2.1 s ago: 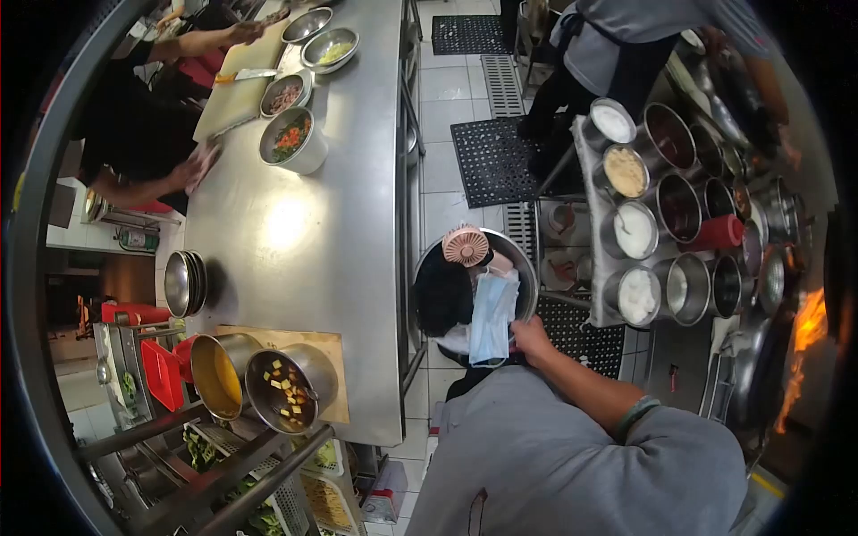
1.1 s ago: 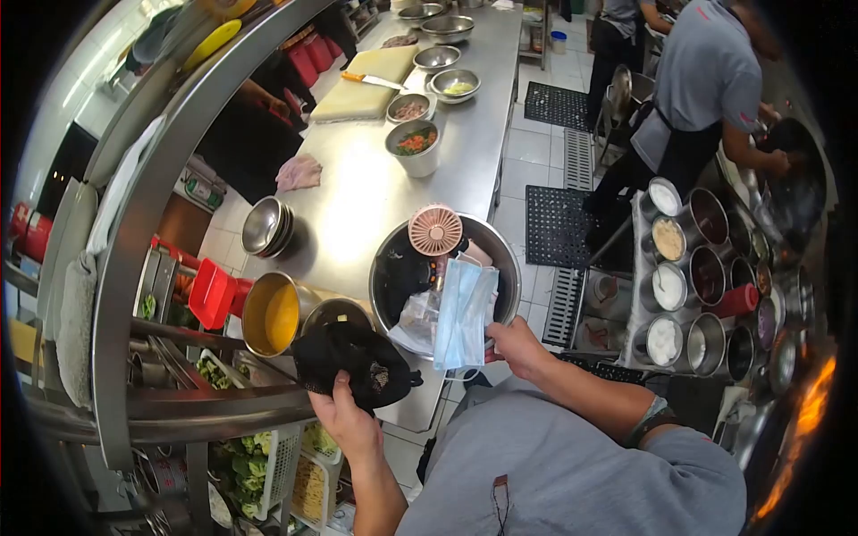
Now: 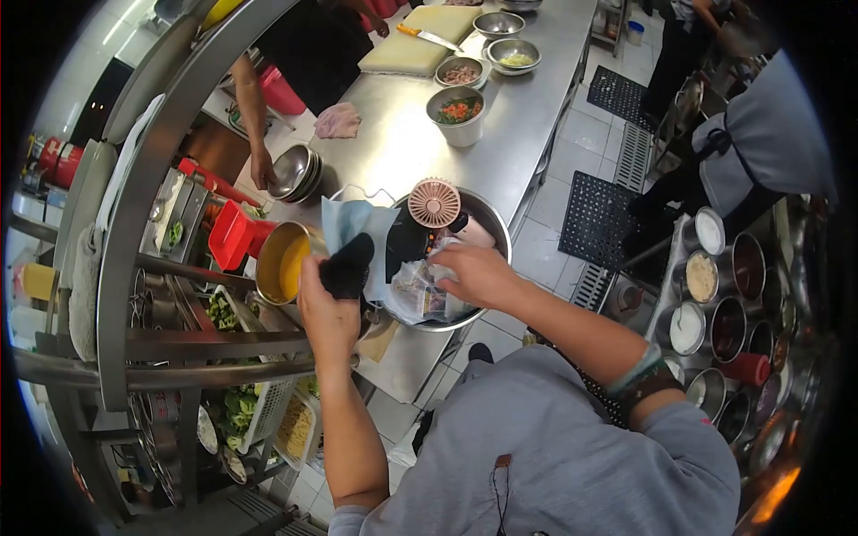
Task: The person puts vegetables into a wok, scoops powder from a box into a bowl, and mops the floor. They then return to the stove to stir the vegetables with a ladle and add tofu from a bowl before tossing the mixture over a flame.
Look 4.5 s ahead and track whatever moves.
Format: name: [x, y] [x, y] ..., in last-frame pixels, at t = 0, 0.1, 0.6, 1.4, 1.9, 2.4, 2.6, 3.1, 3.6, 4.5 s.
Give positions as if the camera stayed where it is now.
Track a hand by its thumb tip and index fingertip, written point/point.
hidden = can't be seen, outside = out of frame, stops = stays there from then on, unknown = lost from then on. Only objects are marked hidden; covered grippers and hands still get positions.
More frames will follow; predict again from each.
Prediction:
black cloth: [347, 268] [349, 272] [360, 286] [381, 268] [377, 276] [347, 282] [332, 285] [317, 316] [332, 338] [315, 345]
blue face mask: [359, 234] [358, 241] [338, 268] [358, 255] [361, 254] [344, 254] [328, 256] [310, 285] [321, 306] [448, 274]
clear plastic bag of packets: [422, 288] [421, 286] [442, 279] [448, 275] [430, 285] [414, 300] stops
small crumpled plastic bag: hidden hidden hidden hidden hidden [460, 271] [453, 268] [460, 234] [453, 284] hidden
left hand: [352, 274]/[330, 266] [351, 279]/[328, 271] [342, 305]/[320, 291] [368, 289]/[340, 261] [370, 293]/[343, 267] [349, 295]/[323, 271] [336, 292]/[309, 272] [321, 326]/[292, 300] [333, 343]/[311, 317] [323, 346]/[292, 319]
right hand: [447, 288]/[439, 265] [439, 295]/[430, 270] [446, 256]/[438, 251] [453, 240]/[447, 244] [449, 248]/[442, 251] [438, 254]/[431, 242] [445, 258]/[436, 238] [479, 227]/[453, 213] [463, 301]/[442, 271] [515, 274]/[481, 268]

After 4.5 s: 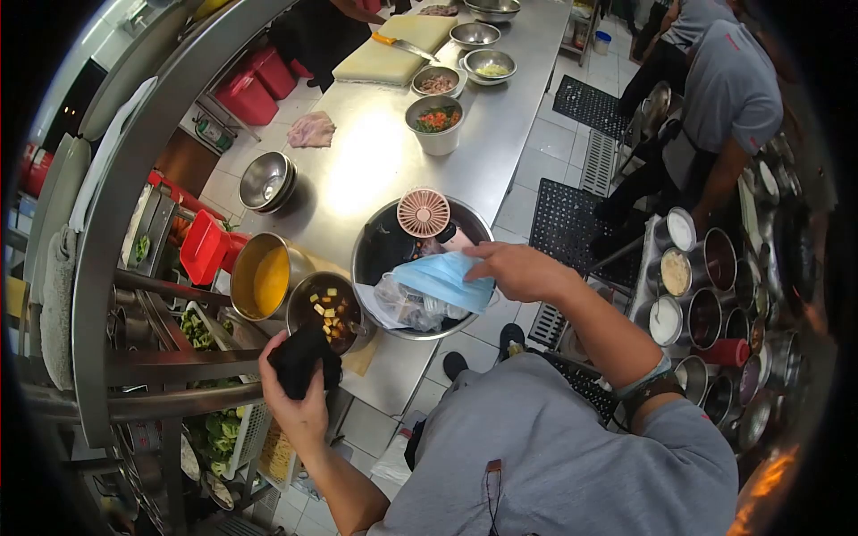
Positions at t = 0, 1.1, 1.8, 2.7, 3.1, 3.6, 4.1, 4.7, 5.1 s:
black cloth: [303, 362] [454, 253] [454, 253] [453, 257] [477, 252] [477, 252] [477, 252] [451, 256] [463, 259]
blue face mask: [445, 280] [489, 301] stops
black pouch: [385, 249] [385, 249] hidden hidden [401, 238] [391, 234] [378, 205] [384, 217] [418, 243]
left hand: [318, 362]/[283, 334] [445, 285]/[441, 258] [419, 257]/[407, 241] [399, 229]/[395, 227] [400, 231]/[386, 232] [392, 253]/[375, 240] [377, 230]/[361, 190] [378, 236]/[361, 212] [424, 262]/[400, 242]
right hand: [504, 278]/[470, 274] [486, 262]/[481, 248] [474, 276]/[464, 262] [473, 282]/[465, 268] [460, 300]/[452, 280] [461, 302]/[452, 289] [412, 286]/[402, 270] [445, 271]/[432, 253] [472, 276]/[463, 262]

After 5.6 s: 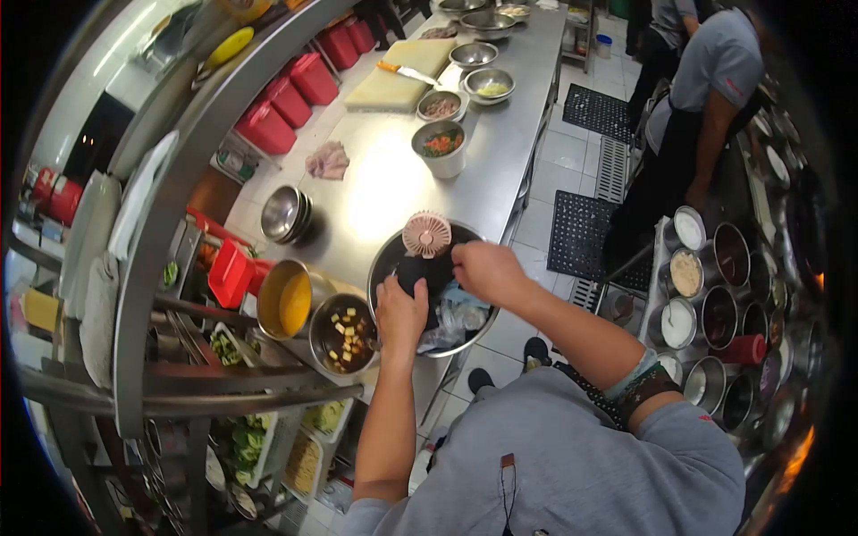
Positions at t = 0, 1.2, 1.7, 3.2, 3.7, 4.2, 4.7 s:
large steel bowl: [433, 289] [445, 288] [564, 327] hidden hidden hidden hidden
black cloth: [429, 275] [465, 282] [565, 328] hidden hidden hidden hidden
left hand: [422, 281]/[396, 278] [466, 306]/[466, 290] [428, 514]/outside [466, 343]/[465, 313] unknown
right hand: [462, 272]/[466, 268] [504, 298]/[500, 303] [592, 369]/[584, 370] [485, 311]/[483, 331] unknown

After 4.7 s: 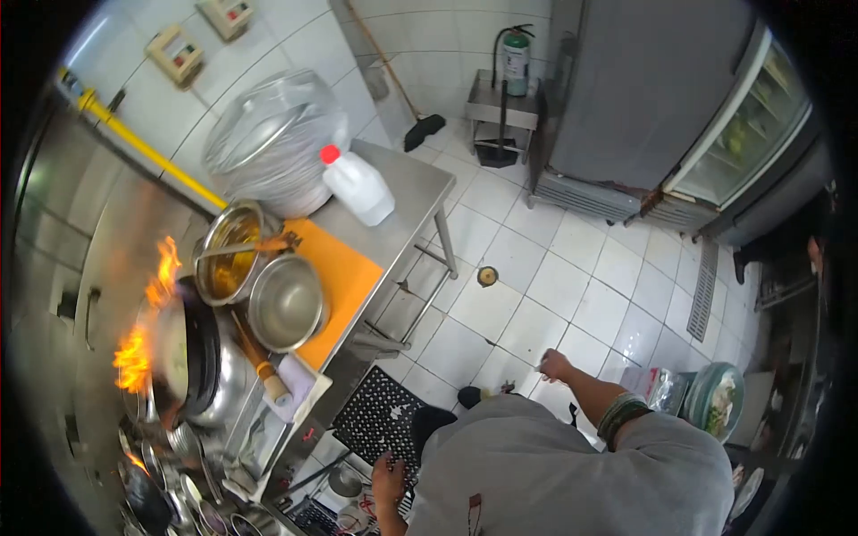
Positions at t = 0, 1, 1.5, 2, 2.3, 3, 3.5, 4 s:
small white tissue: [543, 370] [608, 268] [578, 185] [487, 94] [436, 56] hidden hidden hidden
string mop with yellow clamp: hidden [324, 69] [324, 69] [324, 69] [324, 69] [324, 69] [307, 71] [330, 63]
left hand: [400, 463]/[389, 456] [495, 175]/[493, 166] [463, 129]/[454, 127] [418, 76]/[411, 76] [423, 44]/[422, 48] unknown
right hand: [539, 369]/[542, 363] [607, 265]/[605, 267] [578, 181]/[576, 186] [554, 159]/[560, 161] [439, 57]/[443, 56] unknown

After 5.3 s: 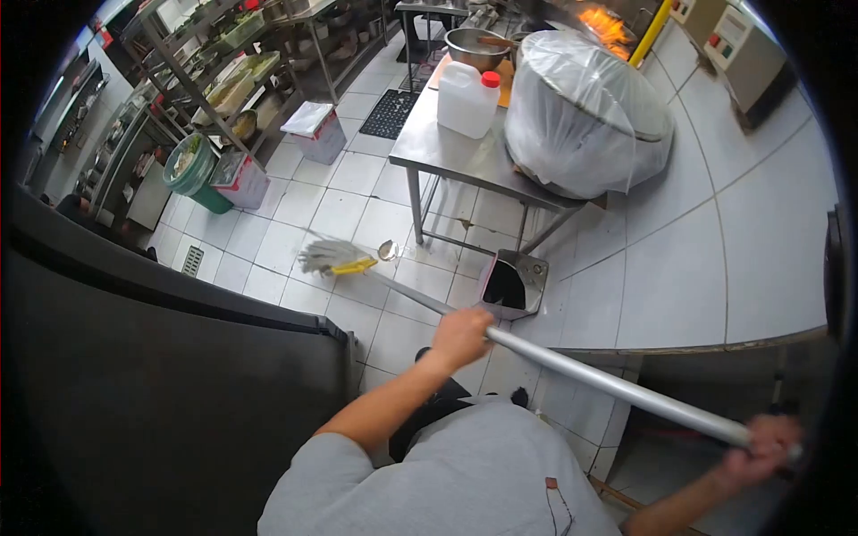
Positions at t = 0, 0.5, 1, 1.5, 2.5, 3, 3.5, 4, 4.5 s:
small white tissue: hidden hidden hidden hidden hidden hidden hidden [372, 378] [366, 335]
string mop with yellow clamp: [503, 338] [445, 324] [405, 308] [439, 302] [611, 456] [653, 465] [676, 461] [676, 432] [637, 413]
left hand: [489, 339]/[486, 329] [428, 315]/[433, 312] [378, 302]/[381, 295] [430, 286]/[423, 290] [606, 460]/[606, 455] [663, 504]/[662, 500] [707, 502]/[713, 473] [379, 361]/[380, 352] [338, 367]/[338, 370]
right hand: [789, 439]/[779, 444] [668, 369]/[665, 379] [539, 308]/[535, 315] [609, 373]/[603, 384] unknown

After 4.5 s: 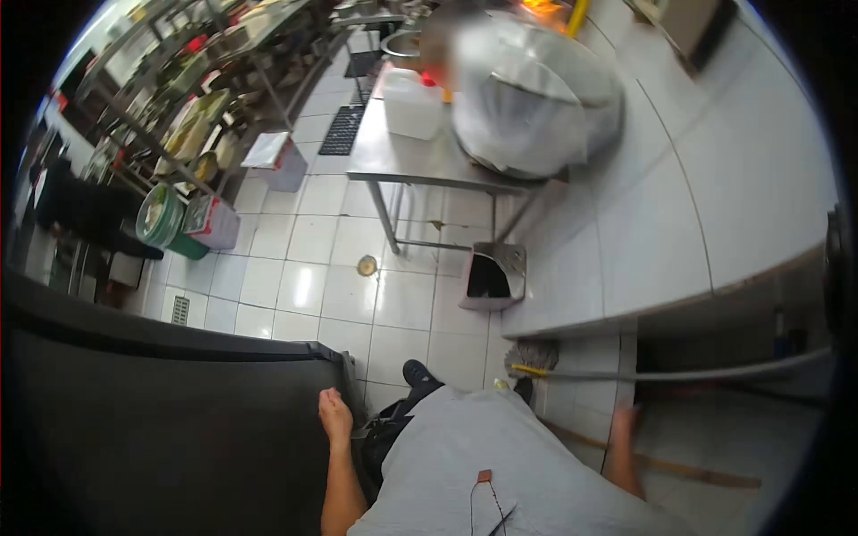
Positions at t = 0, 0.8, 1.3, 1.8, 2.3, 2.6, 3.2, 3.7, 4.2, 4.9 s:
small white tissue: [356, 351] [329, 267] [278, 216] [263, 175] [212, 171] [202, 206] [157, 207] hidden hidden hidden
left hand: [336, 387]/[337, 390] [333, 273]/[321, 258] [249, 276]/[234, 272] [222, 303]/[218, 308] [214, 174]/[212, 174] [198, 205]/[201, 206] [147, 202]/[153, 210] [256, 113]/[263, 116] unknown
right hand: [626, 394]/[637, 404] [341, 261]/[340, 265] [271, 211]/[288, 222] [257, 170]/[259, 179] [211, 162]/[210, 181] [217, 145]/[219, 157] [260, 113]/[262, 119] [290, 124]/[291, 130] unknown

